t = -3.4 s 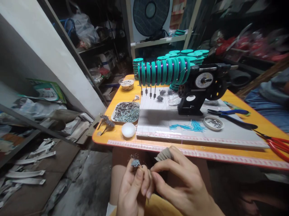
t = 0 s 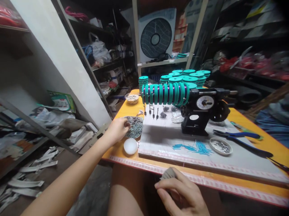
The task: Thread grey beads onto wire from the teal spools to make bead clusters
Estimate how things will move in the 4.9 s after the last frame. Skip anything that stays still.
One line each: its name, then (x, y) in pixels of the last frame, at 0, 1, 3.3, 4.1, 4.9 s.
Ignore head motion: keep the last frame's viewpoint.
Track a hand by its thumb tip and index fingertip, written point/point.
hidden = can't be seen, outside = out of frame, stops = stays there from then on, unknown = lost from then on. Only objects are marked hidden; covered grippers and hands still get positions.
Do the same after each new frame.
small blue-grey bead cluster: hidden (134, 173) (121, 185) (142, 184) (133, 189)
left hand: (131, 126)/(127, 127) (153, 180)/(145, 177) (137, 188)/(133, 185) (149, 187)/(144, 193) (139, 190)/(133, 202)
right hand: (160, 187)/(155, 187) (158, 186)/(161, 201) (155, 199)/(145, 195) (147, 186)/(147, 192) (160, 191)/(151, 192)

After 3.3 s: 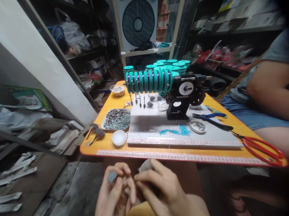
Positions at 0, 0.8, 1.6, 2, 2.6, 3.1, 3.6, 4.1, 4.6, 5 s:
small blue-grey bead cluster: (112, 177) (133, 171) (124, 178) (125, 178) (132, 179) (94, 168) (134, 174) (124, 175) (126, 177) (131, 178)
left hand: (127, 176)/(124, 175) (139, 172)/(135, 179) (130, 178)/(125, 189) (131, 175)/(126, 190) (135, 176)/(130, 190) (106, 170)/(101, 181) (140, 176)/(135, 183) (131, 178)/(126, 188) (133, 177)/(126, 191) (136, 179)/(131, 190)
right hand: (145, 182)/(136, 181) (137, 173)/(138, 178) (149, 174)/(141, 177) (150, 173)/(141, 177) (145, 176)/(137, 178) (154, 170)/(155, 176) (140, 175)/(135, 174) (148, 173)/(142, 174) (150, 175)/(144, 178) (145, 178)/(138, 179)

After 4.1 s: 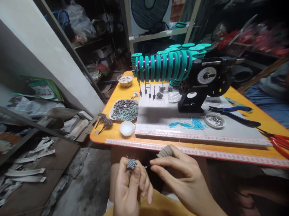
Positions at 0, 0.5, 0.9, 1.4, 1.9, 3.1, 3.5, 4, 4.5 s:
small blue-grey bead cluster: (132, 163) (133, 165) (138, 167) (127, 159) (141, 166) (139, 165) (110, 160) (138, 165) (134, 165)
left hand: (138, 167)/(133, 175) (141, 167)/(133, 178) (144, 168)/(138, 178) (132, 160)/(128, 159) (145, 170)/(140, 177) (145, 170)/(141, 174) (120, 162)/(113, 173) (143, 171)/(140, 176) (142, 168)/(136, 175)
right hand: (157, 164)/(150, 165) (159, 166)/(152, 168) (154, 168)/(147, 169) (166, 165)/(164, 169) (151, 165)/(143, 166) (154, 169)/(144, 167) (163, 165)/(163, 170) (151, 165)/(145, 165) (152, 167)/(146, 170)

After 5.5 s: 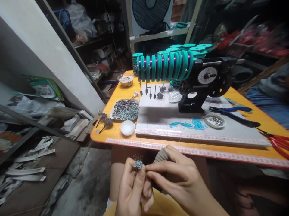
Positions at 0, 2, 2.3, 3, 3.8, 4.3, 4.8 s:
small blue-grey bead cluster: (138, 164) (96, 197) (102, 191) (97, 142) (117, 171) (115, 168) (113, 173)
large dark grey bead cluster: (108, 122) (108, 122) (108, 122) (109, 137) (127, 167) (124, 167) (124, 170)
left hand: (147, 167)/(140, 173) (112, 185)/(112, 189) (111, 179)/(110, 178) (111, 139)/(109, 138) (141, 166)/(131, 162) (140, 166)/(131, 167) (139, 169)/(132, 166)
right hand: (153, 170)/(146, 168) (131, 187)/(118, 173) (125, 189)/(118, 183) (144, 167)/(134, 168) (152, 164)/(145, 166) (153, 168)/(144, 166) (155, 169)/(146, 167)

